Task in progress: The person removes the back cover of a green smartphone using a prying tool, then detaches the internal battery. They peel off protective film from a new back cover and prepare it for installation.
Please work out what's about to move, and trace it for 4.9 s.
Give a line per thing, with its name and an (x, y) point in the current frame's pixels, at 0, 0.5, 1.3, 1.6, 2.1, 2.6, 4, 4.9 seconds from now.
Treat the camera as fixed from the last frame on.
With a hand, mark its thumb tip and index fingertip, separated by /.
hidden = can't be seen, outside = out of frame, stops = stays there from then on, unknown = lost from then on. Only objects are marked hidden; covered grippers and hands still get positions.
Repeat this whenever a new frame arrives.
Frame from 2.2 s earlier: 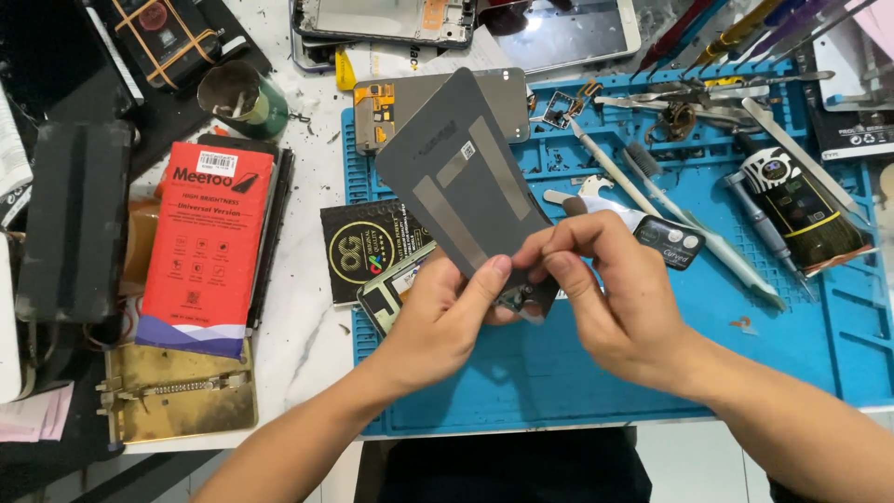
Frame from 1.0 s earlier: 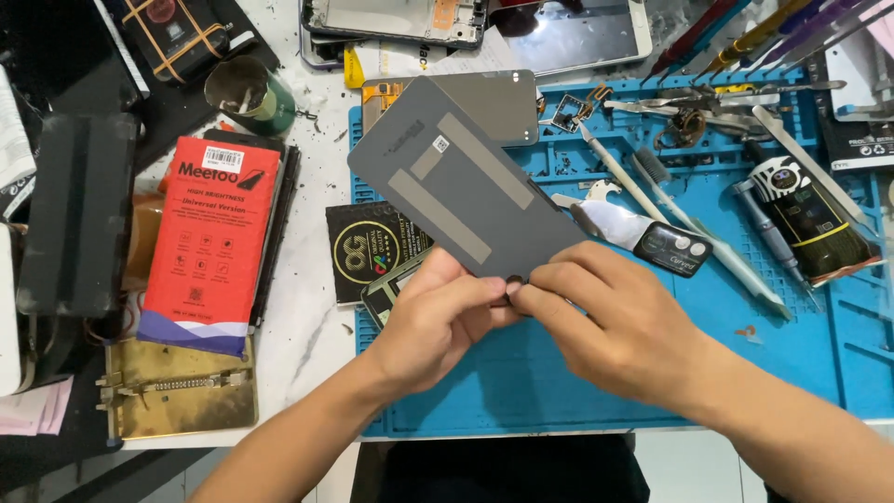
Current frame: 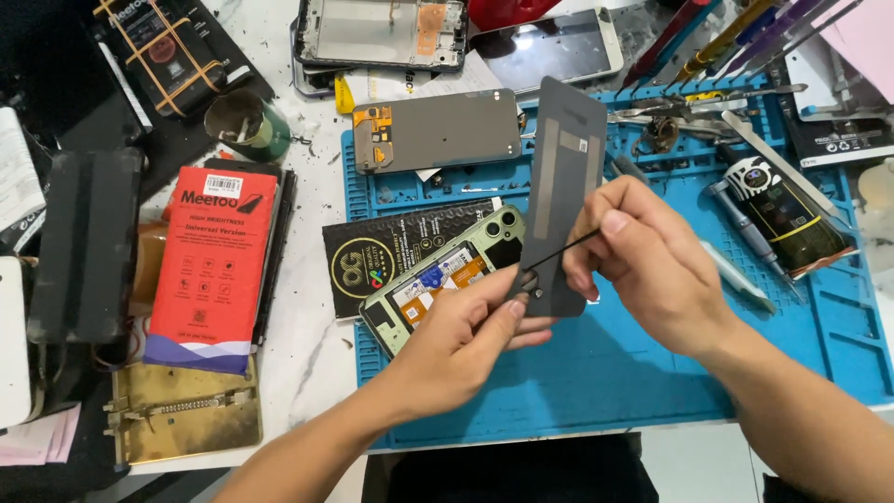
dark gray phone back cover: (562, 198) (553, 185) (567, 171) (544, 171) (555, 154) (547, 163) (486, 153) (473, 166)
left hand: (524, 304)/(561, 274) (521, 298)/(550, 261) (528, 316)/(545, 317) (502, 282)/(528, 243) (498, 280)/(526, 245) (505, 285)/(533, 243) (482, 265)/(486, 240) (464, 255)/(473, 215)
right hand: (609, 215)/(599, 233) (570, 262)/(549, 257) (545, 286)/(542, 285) (577, 299)/(577, 306) (639, 279)/(620, 302) (538, 283)/(529, 264) (582, 269)/(588, 292) (652, 160)/(676, 141)

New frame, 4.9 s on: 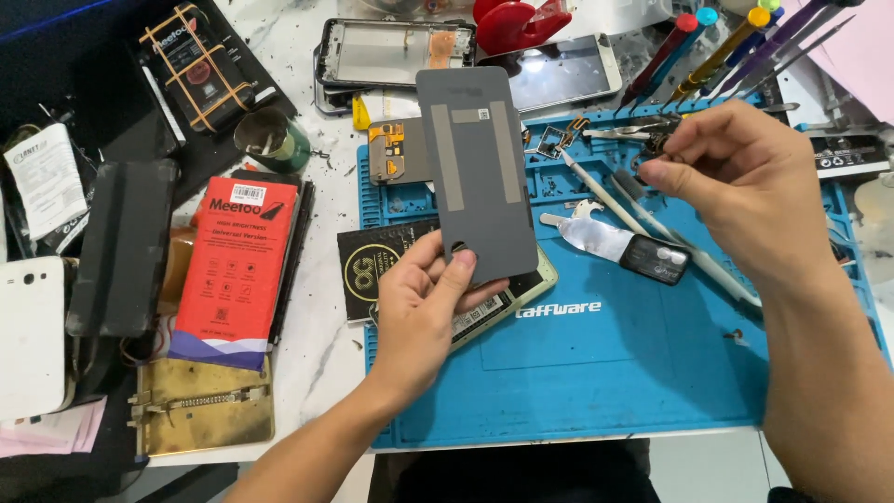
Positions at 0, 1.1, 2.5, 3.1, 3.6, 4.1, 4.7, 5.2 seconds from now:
dark gray phone back cover: (478, 175) (477, 172) (480, 217) (470, 230) (469, 229) (481, 240) (510, 262) (464, 230)
left hand: (469, 257)/(478, 221) (467, 256)/(478, 223) (516, 288)/(516, 272) (508, 284)/(512, 303) (509, 286)/(504, 316) (515, 293)/(523, 297) (528, 314)/(540, 313) (505, 283)/(509, 294)
right hand: (645, 171)/(667, 153) (633, 169)/(637, 158) (546, 269)/(544, 273) (545, 276)/(544, 292) (539, 279)/(544, 278) (649, 177)/(643, 189) (690, 166)/(689, 170) (702, 145)/(764, 121)

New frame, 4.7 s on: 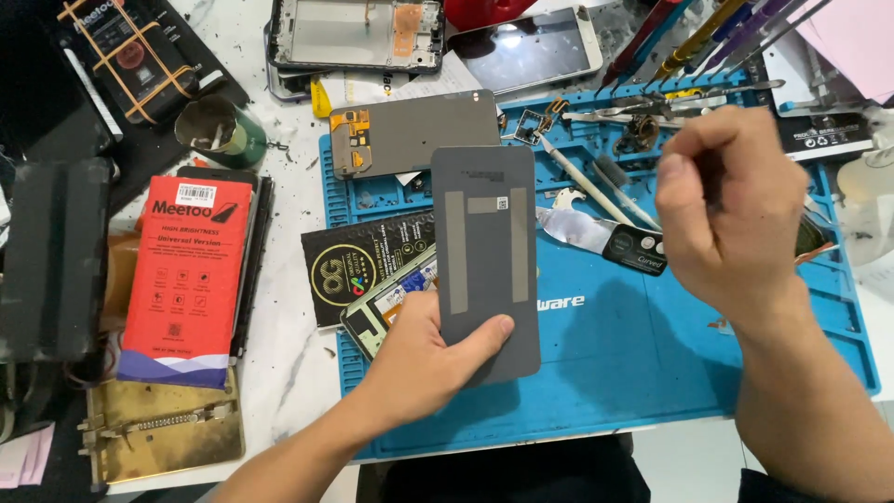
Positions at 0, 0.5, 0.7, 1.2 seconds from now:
dark gray phone back cover: (486, 263) (435, 231) (413, 209) (408, 159)
left hand: (507, 320)/(520, 316) (482, 288)/(487, 297) (466, 271)/(464, 274) (419, 219)/(394, 133)
right hand: (676, 157)/(674, 160) (689, 132)/(755, 105) (667, 118)/(685, 110) (706, 109)/(716, 90)

